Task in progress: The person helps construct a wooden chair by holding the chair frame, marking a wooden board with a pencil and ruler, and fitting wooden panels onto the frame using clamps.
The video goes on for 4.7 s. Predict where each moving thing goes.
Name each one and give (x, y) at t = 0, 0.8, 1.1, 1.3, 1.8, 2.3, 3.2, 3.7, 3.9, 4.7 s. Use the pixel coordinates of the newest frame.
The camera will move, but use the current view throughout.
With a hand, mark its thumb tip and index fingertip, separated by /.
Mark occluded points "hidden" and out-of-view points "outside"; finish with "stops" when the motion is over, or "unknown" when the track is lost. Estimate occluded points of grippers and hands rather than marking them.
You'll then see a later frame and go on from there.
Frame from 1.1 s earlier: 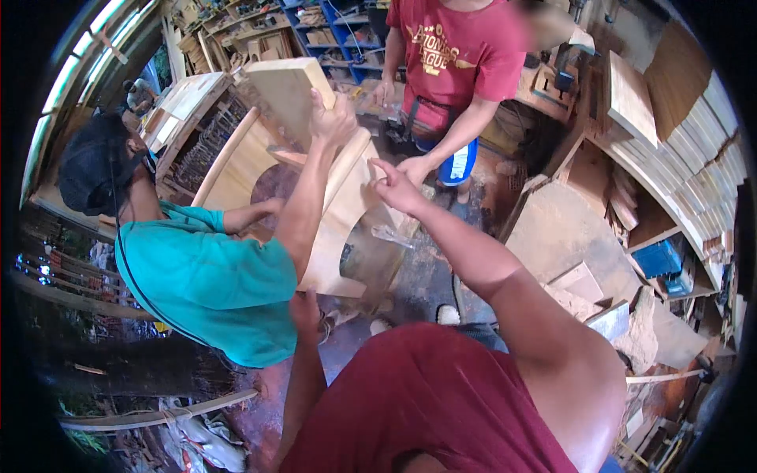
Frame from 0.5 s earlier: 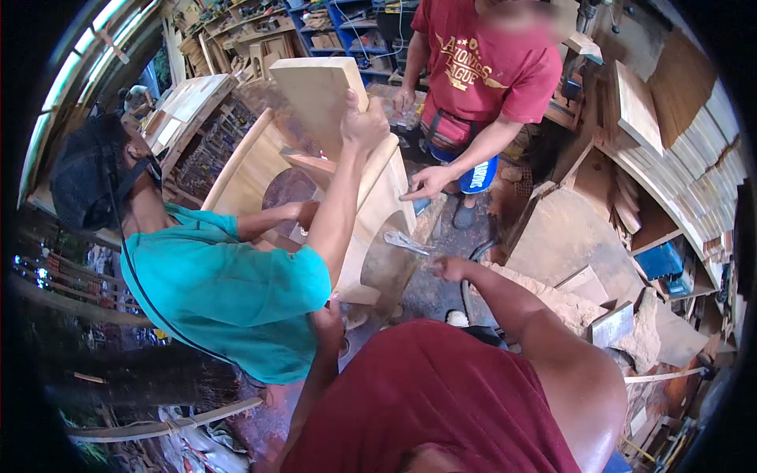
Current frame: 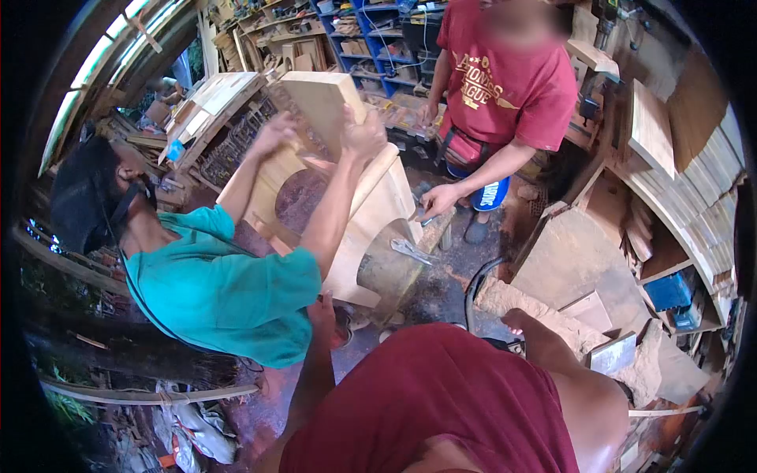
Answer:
left hand: (329, 288)/(318, 281) (330, 288)/(322, 280) (327, 286)/(318, 279) (327, 289)/(320, 289) (330, 295)/(320, 283) (333, 309)/(318, 285) (336, 305)/(320, 285) (339, 305)/(325, 291) (342, 318)/(328, 301) (319, 451)/(321, 452)
right hand: (500, 319)/(505, 323) (504, 326)/(504, 323) (505, 318)/(503, 321) (505, 320)/(508, 326) (496, 326)/(503, 332) (464, 355)/(466, 349) (476, 305)/(474, 305) (469, 279)/(466, 279) (455, 286)/(455, 283) (298, 385)/(314, 380)

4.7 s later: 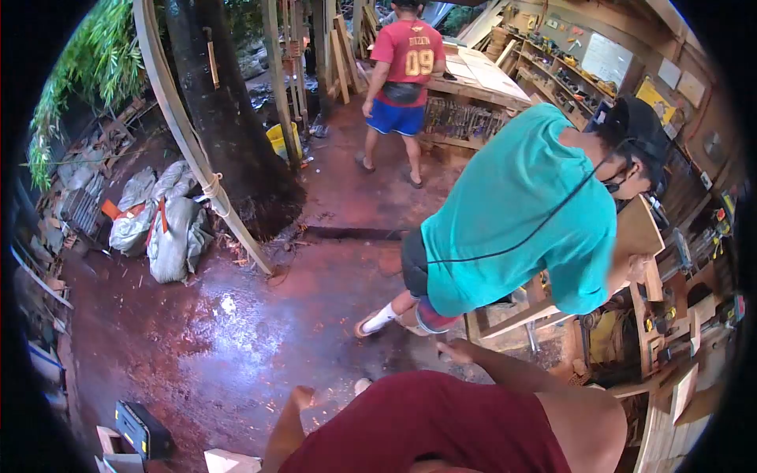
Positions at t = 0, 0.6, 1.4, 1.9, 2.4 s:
left hand: (316, 393)/(313, 394) (271, 365)/(270, 371) (271, 243)/(267, 250) (310, 191)/(310, 196) (389, 145)/(387, 148)
right hand: (438, 344)/(445, 350) (330, 258)/(333, 276) (392, 202)/(390, 220) (419, 190)/(414, 198) (465, 168)/(462, 177)

